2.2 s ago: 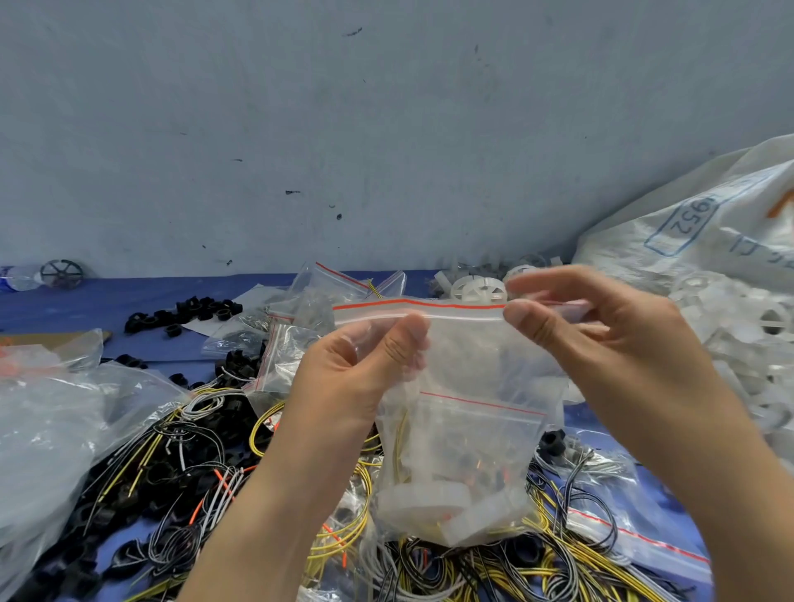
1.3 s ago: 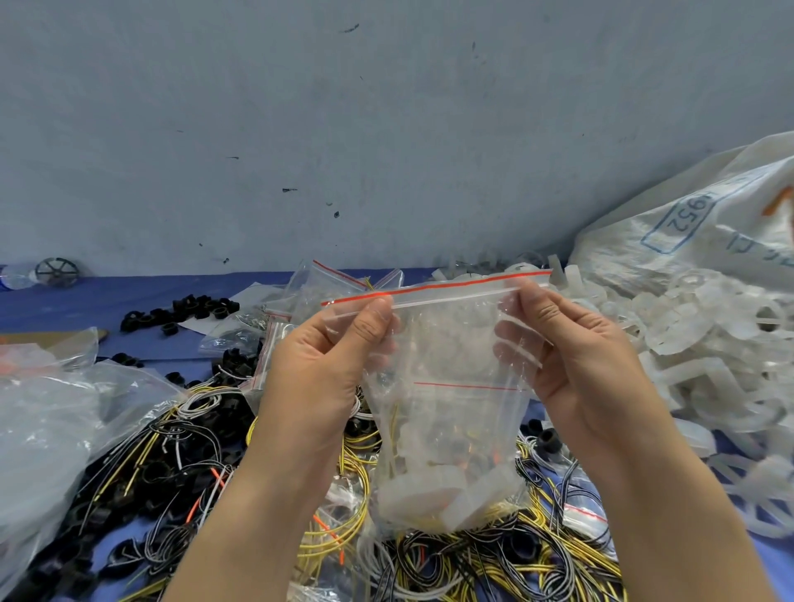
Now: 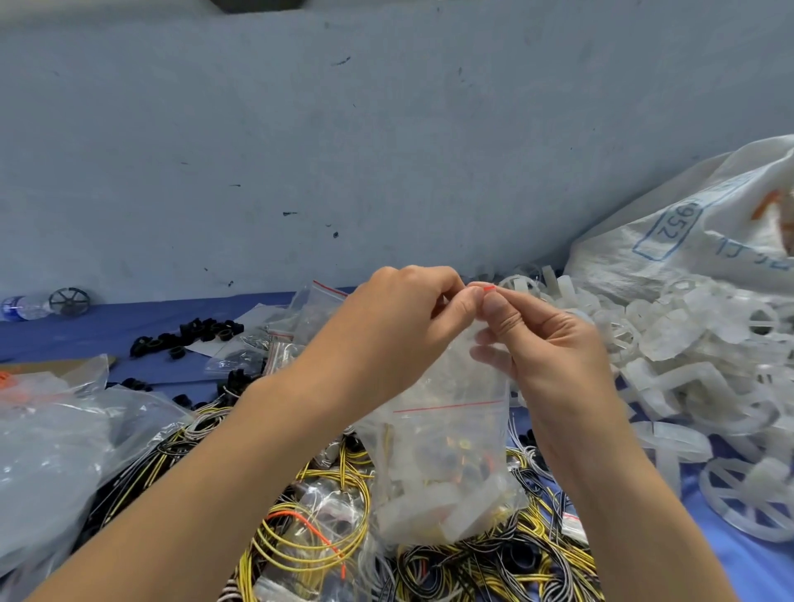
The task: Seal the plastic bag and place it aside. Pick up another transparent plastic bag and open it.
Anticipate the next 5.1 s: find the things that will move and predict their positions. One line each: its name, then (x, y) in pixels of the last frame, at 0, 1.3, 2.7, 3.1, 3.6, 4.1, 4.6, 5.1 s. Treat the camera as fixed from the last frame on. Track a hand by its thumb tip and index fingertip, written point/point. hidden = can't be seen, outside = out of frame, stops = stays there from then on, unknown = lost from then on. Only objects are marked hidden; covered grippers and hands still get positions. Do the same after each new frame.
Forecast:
clear zip bag filled with white wheels and parts: (443, 420) (462, 420) outside outside hidden hidden hidden hidden
left hand: (486, 287)/(462, 320) (361, 349)/(345, 375) outside outside unknown
right hand: (485, 298)/(468, 291) (536, 283)/(523, 279) outside outside (715, 331)/(712, 344) (405, 313)/(409, 323) (278, 352)/(275, 346) (108, 442)/(109, 429)

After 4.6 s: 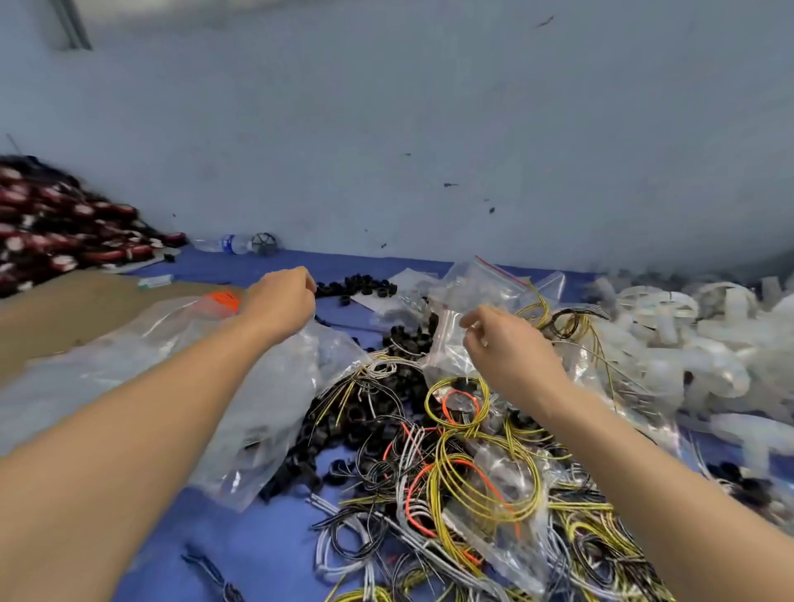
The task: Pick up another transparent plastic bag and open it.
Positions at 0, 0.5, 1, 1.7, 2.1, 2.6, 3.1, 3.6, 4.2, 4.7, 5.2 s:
transparent zip bag with red strip: (304, 366) (304, 366) (305, 323) (310, 322) (580, 286) (634, 421) (579, 449) (702, 470) (753, 581) stops
left hand: (294, 288)/(310, 286) (254, 448)/(250, 417) (253, 320)/(253, 327) (334, 231)/(310, 226) (419, 278)/(452, 301) (530, 430)/(535, 445) (513, 449)/(545, 426) (543, 434)/(591, 430) (555, 435)/(562, 424) (539, 452)/(546, 442) (458, 391)/(477, 391)
right hand: (469, 322)/(461, 316) (342, 367)/(336, 357) (344, 371)/(339, 353) (419, 308)/(377, 323) (684, 352)/(666, 343) (626, 484)/(612, 476) (723, 524)/(644, 484) outside (601, 441)/(590, 402) (589, 458)/(568, 430) (589, 453)/(571, 423)

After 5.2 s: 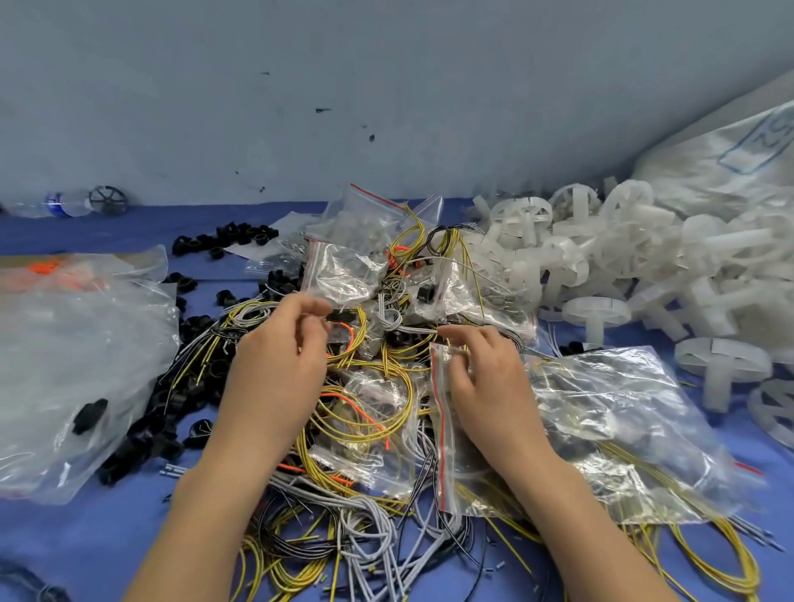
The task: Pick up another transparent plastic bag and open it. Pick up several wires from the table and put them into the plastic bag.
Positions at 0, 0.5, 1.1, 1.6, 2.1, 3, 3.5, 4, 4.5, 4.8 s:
coil of yellow wire: (340, 335) (340, 335) (338, 337) (361, 346) (381, 372) (364, 351) (364, 350) (406, 362) (404, 358) (377, 367)
left hand: (310, 315)/(332, 311) (315, 362)/(321, 361) (338, 346)/(345, 339) (320, 320)/(335, 301) (341, 331)/(346, 318) (296, 321)/(307, 311) (296, 321)/(311, 309) (354, 329)/(373, 327) (369, 344)/(406, 348) (333, 348)/(369, 365)
right hand: (456, 353)/(440, 329) (410, 376)/(395, 363) (412, 378)/(397, 363) (412, 331)/(390, 317) (424, 338)/(396, 334) (451, 342)/(433, 330) (482, 315)/(455, 316) (429, 339)/(407, 347) (432, 324)/(397, 334) (398, 335)/(373, 342)

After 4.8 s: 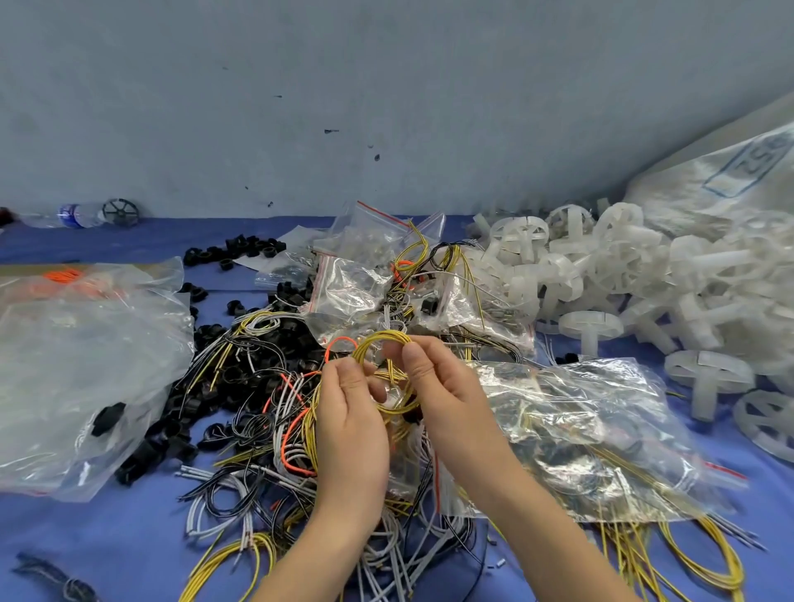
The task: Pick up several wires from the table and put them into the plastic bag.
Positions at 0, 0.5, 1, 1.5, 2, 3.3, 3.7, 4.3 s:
transparent zip bag with red strip: (573, 437) (573, 437) (575, 423) (562, 373) (582, 365) (578, 367) (572, 378) (548, 384)
coil of yellow wire: (387, 371) (365, 356) (404, 383) (417, 367) hidden hidden hidden (604, 383)
left hand: (345, 354)/(379, 371) (319, 340)/(356, 376) (372, 353)/(384, 388) (432, 346)/(428, 374) (460, 351)/(464, 365) unknown
right hand: (406, 342)/(382, 349) (428, 389)/(442, 364) (444, 370)/(432, 375) (435, 352)/(431, 350) (457, 334)/(446, 331) (433, 340)/(424, 334) (446, 340)/(437, 333) (477, 344)/(470, 332)

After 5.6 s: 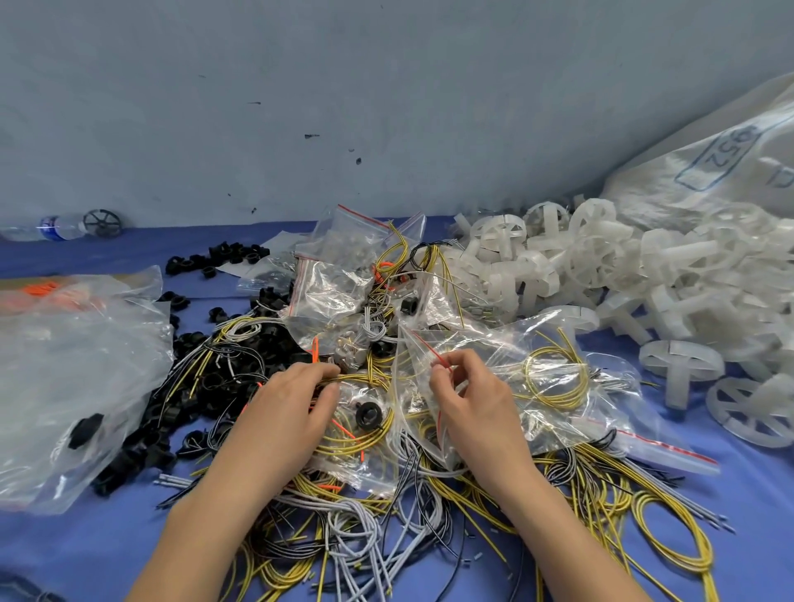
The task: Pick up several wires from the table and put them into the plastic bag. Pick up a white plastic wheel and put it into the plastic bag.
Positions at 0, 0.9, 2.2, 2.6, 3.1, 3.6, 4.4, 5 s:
transparent zip bag with red strip: (506, 385) (519, 382) (530, 370) (535, 367) (509, 356) (488, 370) (501, 361) (489, 371)
coil of grey wire: (380, 331) (389, 333) (434, 391) hidden hidden hidden hidden hidden
coil of black wire: hidden hidden (446, 453) (446, 453) (446, 453) (445, 457) (412, 396) (366, 365)
left hand: (335, 382)/(340, 363) (377, 337)/(377, 318) (435, 357)/(451, 362) (470, 342)/(489, 331) unknown
right hand: (434, 366)/(432, 375) (460, 353)/(458, 361) (433, 343)/(428, 346) (438, 334)/(434, 330) (439, 333)/(434, 329) (459, 331)/(449, 342) (485, 327)/(472, 328) (429, 347)/(415, 342)

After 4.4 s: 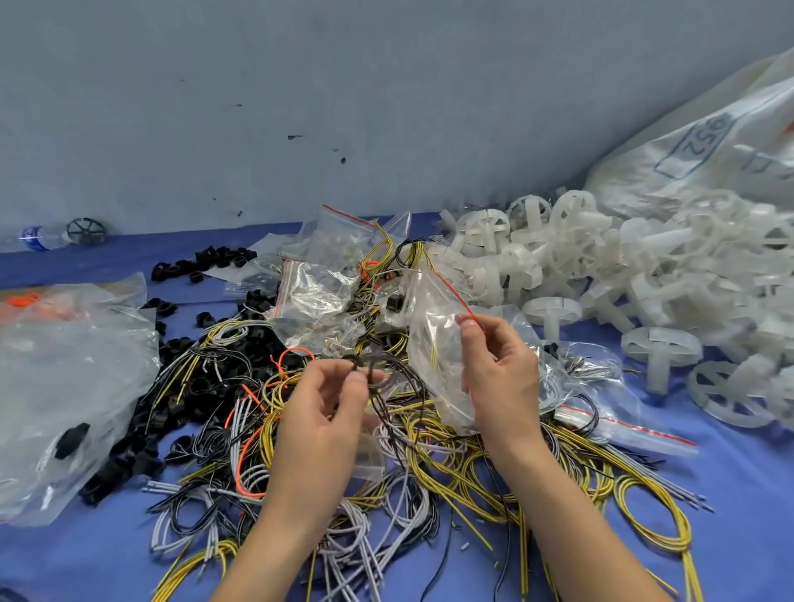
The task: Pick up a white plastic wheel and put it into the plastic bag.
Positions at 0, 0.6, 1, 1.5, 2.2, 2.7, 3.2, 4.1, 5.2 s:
transparent zip bag with red strip: (484, 354) (471, 363) (482, 347) (470, 357) (465, 374) (466, 371) (468, 370) (480, 357) (455, 385)
coil of black wire: (391, 391) (344, 361) hidden hidden hidden hidden hidden hidden hidden
left hand: (362, 366)/(366, 373) (337, 343)/(351, 342) (426, 368)/(443, 375) unknown
right hand: (467, 320)/(455, 322) (412, 342)/(398, 338) (419, 339)/(404, 319) (397, 352)/(381, 331) (421, 357)/(410, 337) (424, 362)/(411, 356) (424, 362)/(411, 358) (415, 359)/(402, 340) (611, 352)/(640, 313)

